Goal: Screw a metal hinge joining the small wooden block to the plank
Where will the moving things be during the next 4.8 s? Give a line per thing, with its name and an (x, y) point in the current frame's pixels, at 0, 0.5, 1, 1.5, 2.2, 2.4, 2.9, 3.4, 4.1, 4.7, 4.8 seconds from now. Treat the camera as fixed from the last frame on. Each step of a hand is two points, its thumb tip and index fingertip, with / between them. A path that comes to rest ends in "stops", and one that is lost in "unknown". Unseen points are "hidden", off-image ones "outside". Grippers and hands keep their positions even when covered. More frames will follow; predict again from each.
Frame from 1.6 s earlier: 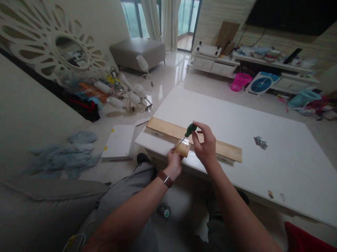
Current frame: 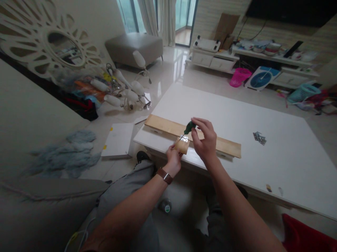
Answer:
green-handled screwdriver: (186, 132) (186, 132) (186, 133) (187, 133) (186, 132) (186, 132) (185, 132) (188, 131) (198, 162) (208, 196) (205, 195)
small wooden block with hinge: (182, 147) (182, 147) (182, 147) (182, 147) (182, 147) (182, 147) (182, 146) (182, 146) (185, 134) stops
left hand: (181, 151)/(177, 143) (181, 150)/(177, 143) (181, 151)/(177, 143) (181, 151)/(177, 144) (181, 151)/(176, 144) (181, 151)/(176, 144) (181, 151)/(177, 144) (180, 148)/(177, 144) (178, 137)/(180, 135) (178, 144)/(177, 143) (178, 145)/(177, 144)
right hand: (193, 128)/(189, 121) (194, 128)/(189, 122) (191, 128)/(190, 123) (192, 128)/(192, 125) (192, 130)/(189, 121) (189, 129)/(188, 123) (189, 130)/(188, 124) (194, 129)/(194, 124) (199, 165)/(190, 158) (177, 201)/(173, 194) (176, 201)/(172, 195)

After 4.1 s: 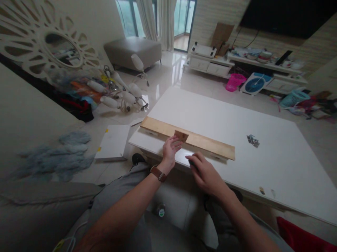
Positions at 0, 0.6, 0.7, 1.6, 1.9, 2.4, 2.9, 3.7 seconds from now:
green-handled screwdriver: (192, 164) (202, 199) (199, 197) (191, 196) stops
small wooden block with hinge: (181, 137) (181, 135) (181, 135) (180, 136) (179, 140) (177, 145) (177, 145) (181, 135)
left hand: (173, 139)/(175, 137) (173, 146)/(173, 145) (173, 147)/(173, 146) (177, 147)/(176, 141) (176, 147)/(176, 143) (174, 149)/(175, 146) (174, 148)/(175, 146) (183, 148)/(182, 139)
right hand: (192, 167)/(184, 160) (171, 204)/(167, 197) (169, 204)/(166, 198) (164, 207)/(160, 201) stops

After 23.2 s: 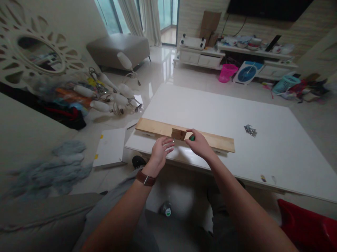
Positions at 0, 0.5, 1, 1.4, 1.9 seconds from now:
green-handled screwdriver: (193, 139) (203, 142) (197, 141) (204, 180) (191, 187)
small wooden block with hinge: (179, 134) (176, 147) (176, 145) (178, 136) (178, 134)
left hand: (166, 139)/(167, 138) (169, 143)/(170, 143) (168, 141)/(168, 141) (170, 134)/(171, 134) (172, 134)/(170, 132)
right hand: (187, 140)/(185, 133) (196, 138)/(195, 131) (192, 143)/(191, 141) (174, 188)/(171, 184) (167, 199)/(164, 196)

